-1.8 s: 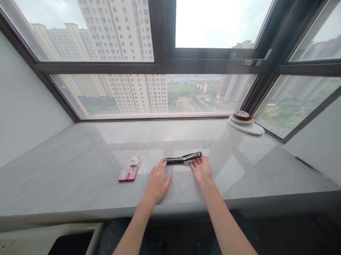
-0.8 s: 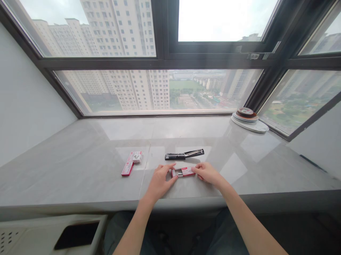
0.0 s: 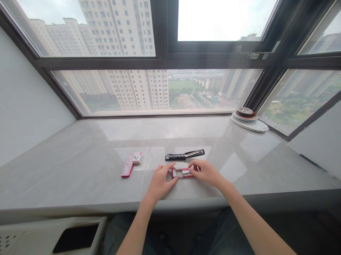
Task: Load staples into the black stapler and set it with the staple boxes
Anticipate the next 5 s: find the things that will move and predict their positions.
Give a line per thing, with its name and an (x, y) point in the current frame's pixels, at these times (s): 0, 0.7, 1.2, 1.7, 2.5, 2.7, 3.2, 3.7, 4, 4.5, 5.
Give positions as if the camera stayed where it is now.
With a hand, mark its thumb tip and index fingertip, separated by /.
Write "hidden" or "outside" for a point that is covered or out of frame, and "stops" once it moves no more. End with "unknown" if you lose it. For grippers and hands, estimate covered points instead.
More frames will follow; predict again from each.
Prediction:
black stapler: (184, 155) (184, 156) (189, 163) (188, 164) (188, 164) (181, 165) (186, 165) (190, 170) (185, 169) stops
pink staple box: (183, 173) (182, 175) (184, 177) (184, 177) (184, 177) (184, 177) (184, 177) (173, 176) (178, 175) (177, 179) (177, 179)
pink staple box: (127, 170) (127, 170) (127, 170) (127, 170) (127, 170) (127, 170) (127, 170) (127, 170) (127, 170) (139, 175) (179, 174)
left hand: (176, 177)/(176, 163) (171, 162)/(168, 155) (175, 174)/(173, 169) (175, 174)/(173, 169) (175, 173)/(173, 168) (174, 173)/(173, 168) (170, 178)/(180, 171) (172, 183)/(175, 164) (177, 181)/(176, 163) (144, 178)/(139, 168) (181, 183)/(182, 169)
right hand: (191, 171)/(190, 170) (180, 179)/(179, 176) (179, 167)/(177, 167) (182, 169)/(181, 167) (199, 161)/(197, 159) (185, 164)/(185, 160) (187, 164)/(188, 162) (191, 168)/(189, 164) (186, 167)/(187, 162) (189, 168)/(188, 163) (189, 168)/(186, 166)

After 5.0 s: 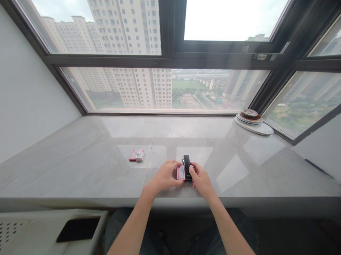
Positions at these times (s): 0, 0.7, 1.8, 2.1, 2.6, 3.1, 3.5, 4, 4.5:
black stapler: (187, 168) (187, 169) (186, 169) (186, 169) (185, 169) (217, 163) (235, 160) stops
pink staple box: (133, 156) (133, 161) (180, 172) (180, 172) (179, 170) (213, 167) (231, 164) (229, 165) (229, 165)
small white staple box: (140, 155) (140, 155) (143, 153) (172, 158) (173, 159) (208, 156) (225, 153) (222, 154) (222, 154)
left hand: (182, 182)/(184, 168) (133, 166)/(135, 156) (143, 151)/(143, 153) (170, 155)/(171, 155) (176, 158)/(177, 159) (207, 155)/(205, 156) (226, 153)/(224, 154) (187, 165)/(189, 163) (177, 172)/(176, 159)
right hand: (191, 167)/(188, 165) (190, 167)/(188, 165) (182, 184)/(188, 165) (183, 183)/(184, 165) (182, 184)/(182, 168) (214, 175)/(215, 170) (235, 173)/(231, 168) (221, 172)/(218, 168) (186, 173)/(186, 160)

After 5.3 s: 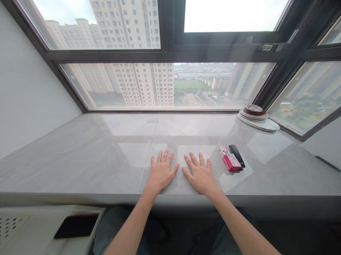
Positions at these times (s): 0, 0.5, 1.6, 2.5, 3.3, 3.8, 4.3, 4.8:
black stapler: (237, 157) (237, 157) (237, 157) (237, 157) (237, 157) (232, 154) (185, 157) (202, 163)
pink staple box: (232, 161) (232, 161) (232, 161) (232, 161) (232, 161) (232, 161) (174, 161) (147, 152)
small white staple box: (224, 151) (224, 151) (224, 151) (224, 151) (224, 151) (224, 151) (176, 149) (175, 145)
left hand: (178, 166)/(174, 153) (179, 165)/(174, 152) (179, 169)/(174, 155) (181, 169)/(177, 154) (180, 168)/(180, 156) (181, 169)/(180, 157) (178, 161)/(172, 152) (154, 153)/(148, 149)

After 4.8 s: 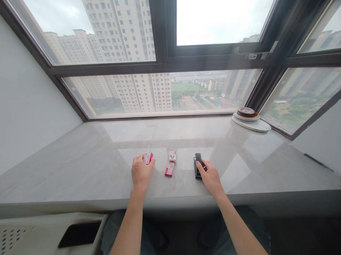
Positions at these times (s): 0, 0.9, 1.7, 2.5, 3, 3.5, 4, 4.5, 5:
black stapler: (198, 166) (196, 167) (172, 169) (186, 167) stops
pink staple box: (169, 169) (170, 170) (175, 182) (176, 179) (177, 179) (173, 180) (172, 179) (178, 179) (178, 179)
pink staple box: (150, 158) (141, 160) stops
pink staple box: (146, 159) (131, 174) stops
left hand: (153, 159)/(147, 155) (168, 171)/(167, 163) (177, 186)/(178, 171) (172, 184)/(172, 176) (172, 185)/(172, 175) (172, 185)/(171, 175) (171, 184)/(171, 176) (164, 175)/(163, 179) (173, 176)/(174, 171)
right hand: (199, 163)/(198, 163) (194, 166)/(198, 159) (170, 167)/(171, 164) (182, 175)/(185, 183) (180, 169)/(179, 171) (171, 167)/(172, 166) (172, 178)/(174, 181) (191, 174)/(194, 181) (201, 169)/(203, 167)

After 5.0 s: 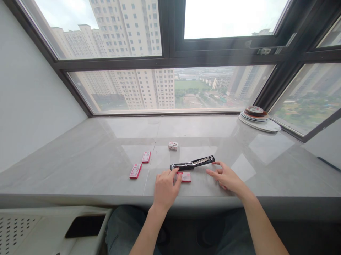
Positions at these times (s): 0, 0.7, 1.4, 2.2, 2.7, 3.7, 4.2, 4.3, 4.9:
black stapler: (192, 164) (177, 164) (181, 163) (191, 167) (186, 146) (162, 163) (144, 160) stops
pink staple box: (184, 177) (184, 177) (144, 169) hidden hidden hidden hidden hidden (137, 167)
pink staple box: (147, 157) (147, 157) (147, 157) (166, 146) (165, 158) (149, 157) (143, 156) (142, 156) (135, 155)
small white staple box: (173, 146) (173, 146) (173, 146) (173, 146) (173, 146) (155, 157) (139, 153) stops
left hand: (179, 175)/(179, 170) (183, 179)/(182, 176) (147, 170)/(144, 167) (176, 153)/(171, 141) (177, 167)/(171, 154) (156, 167)/(157, 158) (137, 162)/(140, 156) (137, 162)/(141, 156) (165, 169)/(169, 163)
right hand: (207, 169)/(209, 167) (175, 166)/(177, 163) (179, 164)/(183, 162) (188, 158)/(189, 164) (182, 141)/(187, 148) (161, 163)/(159, 162) (145, 160)/(144, 162) (144, 160)/(144, 162) (194, 168)/(191, 158)

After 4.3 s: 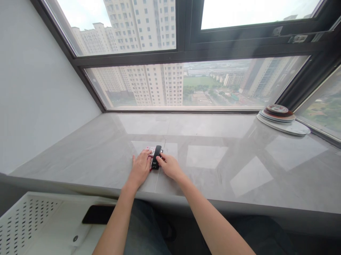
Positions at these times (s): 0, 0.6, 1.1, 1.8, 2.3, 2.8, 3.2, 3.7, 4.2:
pink staple box: (154, 153) (147, 151) stops
left hand: (149, 159)/(153, 153) (179, 169)/(183, 163) (197, 173)/(195, 159) stops
right hand: (157, 158)/(156, 160) (209, 170)/(206, 158) (202, 174)/(204, 159) (202, 174)/(205, 159) unknown

